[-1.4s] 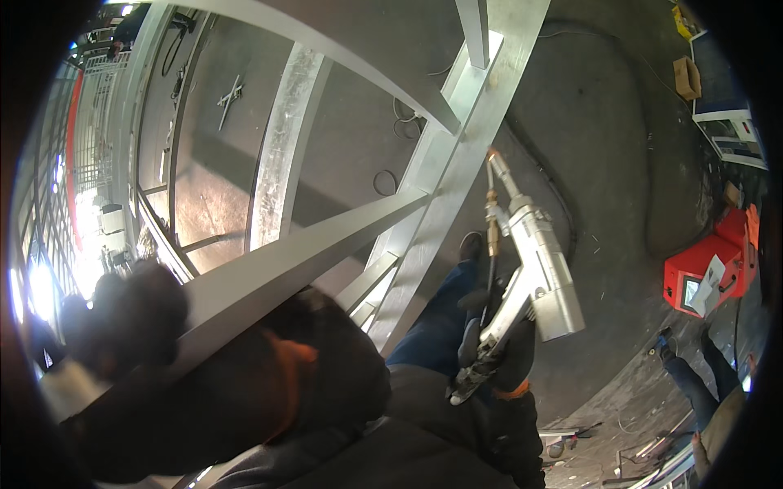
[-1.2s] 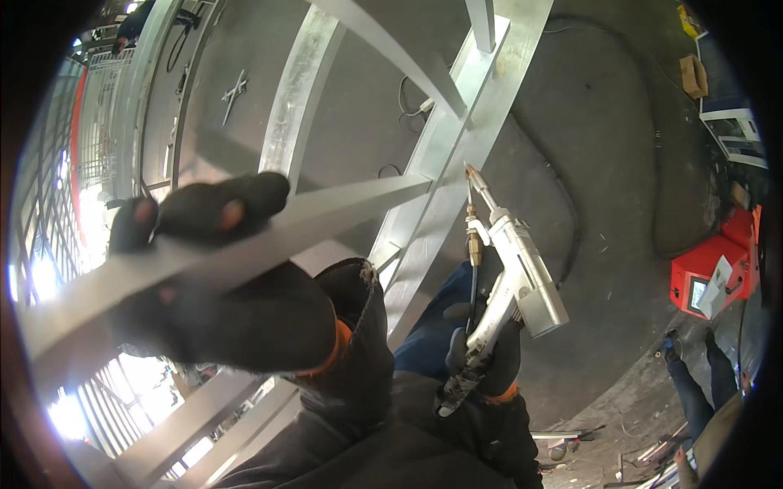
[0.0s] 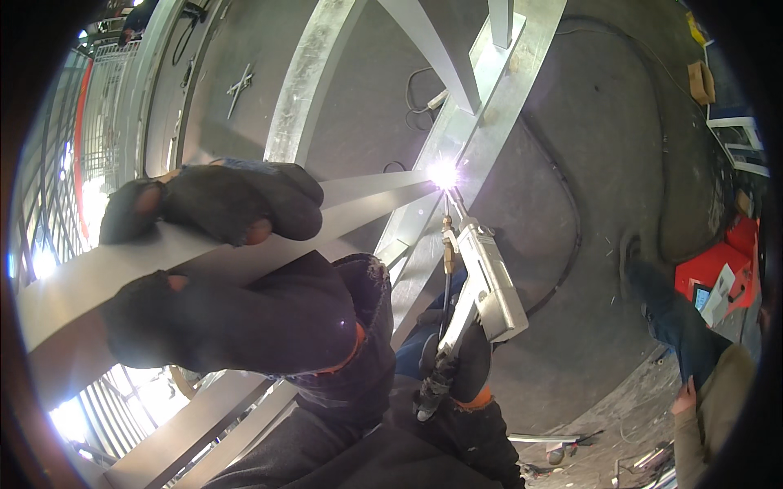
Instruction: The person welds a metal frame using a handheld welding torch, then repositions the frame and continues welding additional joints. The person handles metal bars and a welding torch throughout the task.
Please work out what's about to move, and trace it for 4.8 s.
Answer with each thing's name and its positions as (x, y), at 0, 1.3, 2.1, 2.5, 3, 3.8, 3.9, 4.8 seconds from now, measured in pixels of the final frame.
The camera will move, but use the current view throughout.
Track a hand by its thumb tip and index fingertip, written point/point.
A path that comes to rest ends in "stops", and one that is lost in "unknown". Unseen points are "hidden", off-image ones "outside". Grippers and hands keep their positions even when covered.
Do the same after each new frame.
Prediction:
handheld welding torch: (486, 279) (579, 333) (596, 374) (502, 474) (614, 338) (484, 22) (465, 43) (453, 58)
tape measure: hidden hidden (513, 12) (513, 12) (513, 12) (513, 12) (513, 12) (521, 52)
metal railing frame with bars: (336, 208) (210, 358) (255, 346) (265, 359) (276, 310) (317, 243) (306, 270) (313, 285)
left hand: (149, 304)/(150, 189) (171, 199)/(190, 136) (272, 315)/(239, 291) (254, 279)/(237, 277) (293, 266)/(267, 251) (277, 365)/(281, 358) (273, 370)/(274, 369) (288, 348)/(282, 349)
right hand: (478, 324)/(431, 319) (547, 395)/(512, 347) (592, 382)/(563, 346) (511, 422)/(534, 435) (583, 329)/(571, 311) (484, 48)/(484, 38) (462, 64)/(463, 56) (511, 39)/(516, 41)

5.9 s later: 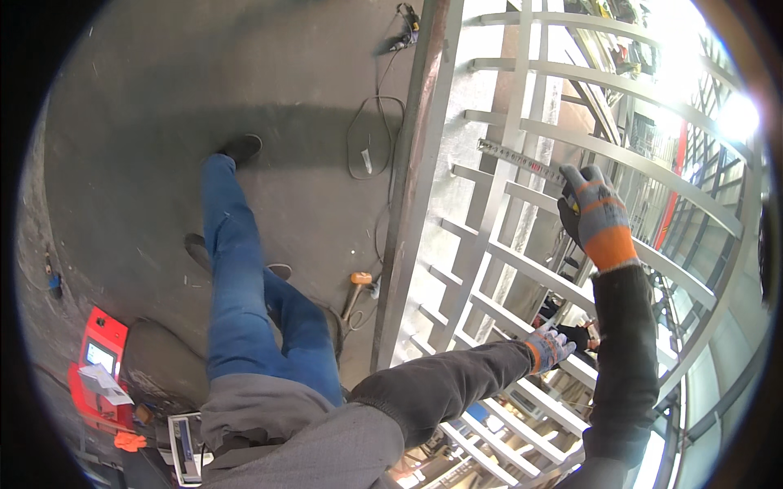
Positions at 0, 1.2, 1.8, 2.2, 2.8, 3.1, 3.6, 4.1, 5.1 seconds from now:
tape measure: (570, 199) (547, 180) (568, 183) (531, 285) (467, 396) (441, 441) (451, 442) (448, 448) (401, 408)
metal railing frame with bars: (563, 275) (549, 272) (575, 260) (608, 291) (544, 238) (513, 250) (497, 219) (497, 207) (539, 242)
left hand: (556, 356)/(569, 346) (558, 362)/(569, 352) (489, 245)/(495, 232) (612, 172)/(620, 120) (630, 117)/(619, 111) (640, 108)/(629, 100) (613, 58)/(601, 54) (620, 58)/(605, 50) (635, 129)/(627, 119)
right hand: (566, 204)/(566, 173) (538, 186)/(549, 165) (530, 182)/(543, 167) (521, 183)/(521, 182) (405, 357)/(401, 339) (433, 442)/(432, 436) (434, 437)/(435, 431) (447, 449)/(445, 442) (392, 397)/(390, 396)

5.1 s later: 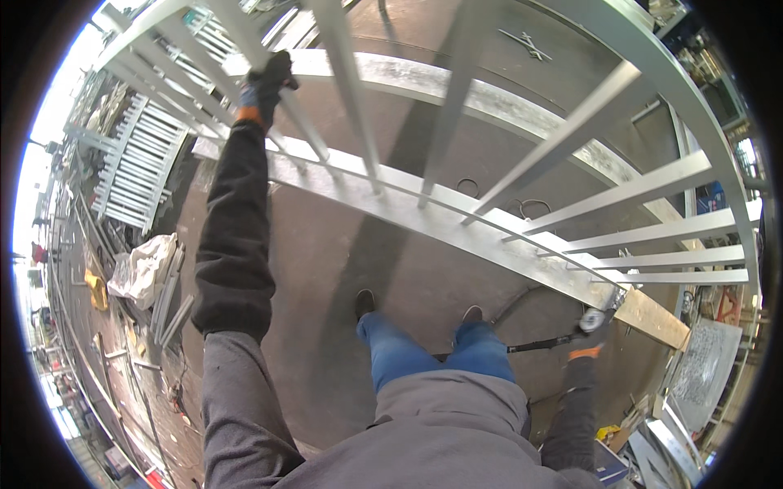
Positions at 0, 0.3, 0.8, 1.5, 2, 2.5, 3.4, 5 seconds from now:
tape measure: (591, 320) (418, 208) (319, 109) (375, 238) (461, 301) (434, 84) (338, 127) (439, 133)
metal railing frame with bars: (440, 128) (385, 101) (364, 84) (384, 95) (388, 92) (414, 186) (417, 189) (444, 177)
left hand: (283, 61)/(286, 59) (308, 55)/(313, 57) (322, 67)/(325, 72) (343, 66)/(338, 71) (333, 49)/(332, 42) (323, 65)/(327, 54) (373, 110)/(375, 97) (385, 67)/(395, 67)
right hand: (597, 309)/(596, 309) (425, 211)/(424, 196) (308, 104)/(333, 108) (365, 225)/(375, 227) (459, 290)/(457, 285) (454, 90)/(434, 78) (337, 126)/(341, 119) (434, 123)/(433, 119)

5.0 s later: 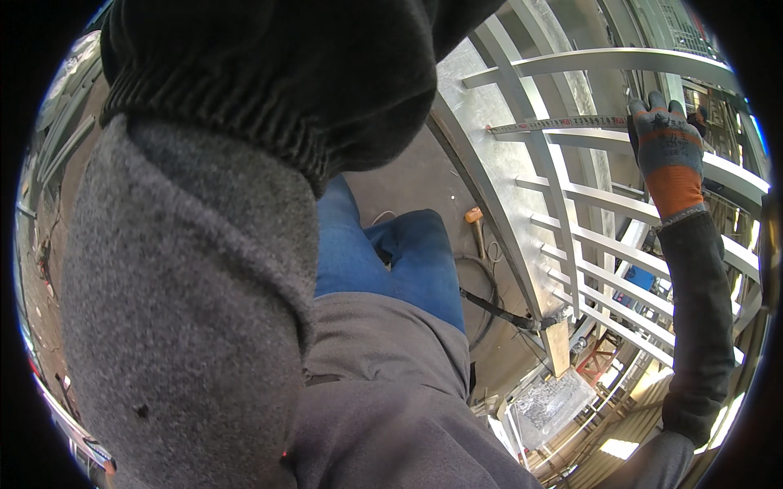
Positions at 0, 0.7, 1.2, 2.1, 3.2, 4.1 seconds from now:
tape measure: (636, 126) (656, 120) (616, 7) hidden hidden hidden
metal railing frame with bars: (599, 153) (612, 109) outside hidden hidden outside
right hand: (644, 119)/(643, 114) (661, 120)/(660, 102) unknown

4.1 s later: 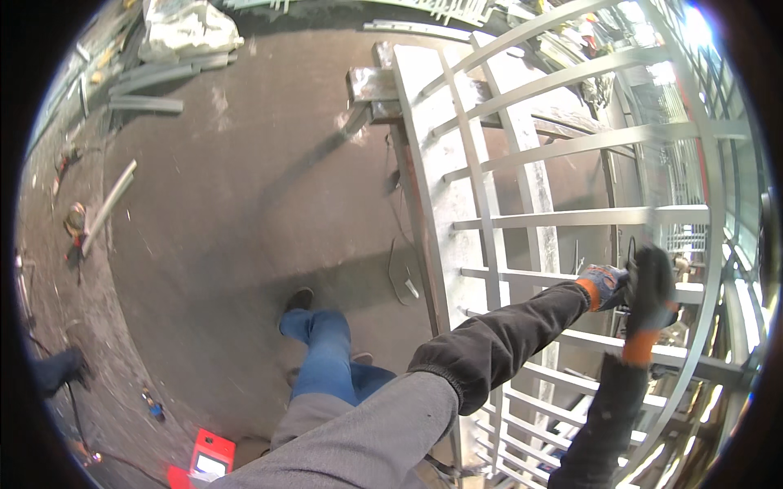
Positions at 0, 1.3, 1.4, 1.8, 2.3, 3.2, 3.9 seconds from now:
tape measure: (639, 269) (713, 351) (712, 350) (704, 350) (696, 339) (697, 336) (675, 412)
metal railing frame with bars: (575, 275) (584, 233) (584, 231) (586, 255) (627, 280) (644, 301) (696, 308)
left hand: (623, 297)/(619, 286) (662, 234)/(653, 218) (661, 235)/(651, 218) (667, 243)/(653, 207) (684, 195)/(694, 191) (704, 184)/(671, 194) (697, 141)/(681, 171)
right hand: (649, 257)/(646, 249) (712, 347)/(722, 331) (713, 347)/(723, 332) (719, 340)/(723, 327) (706, 331)/(710, 317) (713, 331)/(711, 317) (695, 413)/(701, 396)

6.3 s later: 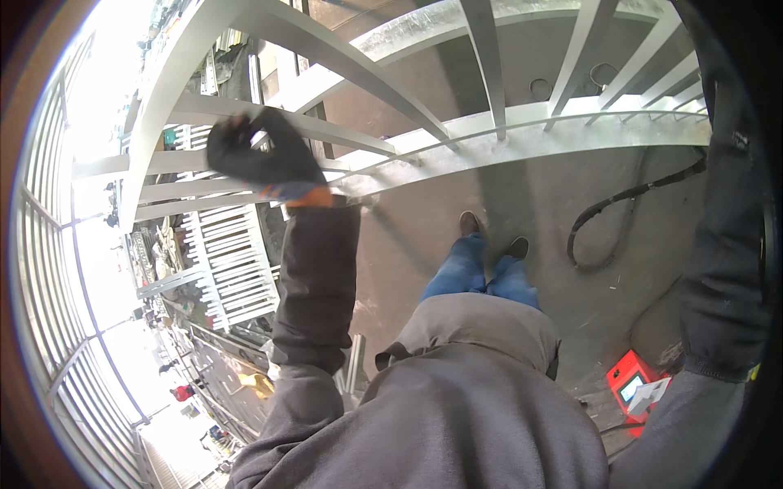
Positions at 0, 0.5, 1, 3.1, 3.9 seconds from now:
handheld welding torch: hidden hidden hidden (722, 116) (736, 258)
metal railing frame with bars: hidden (417, 101) (451, 45) (484, 23) (567, 27)
left hand: (251, 104)/(225, 119) (262, 87)/(280, 104) (378, 157)/(361, 131) (441, 64)/(410, 55) (541, 39)/(533, 29)

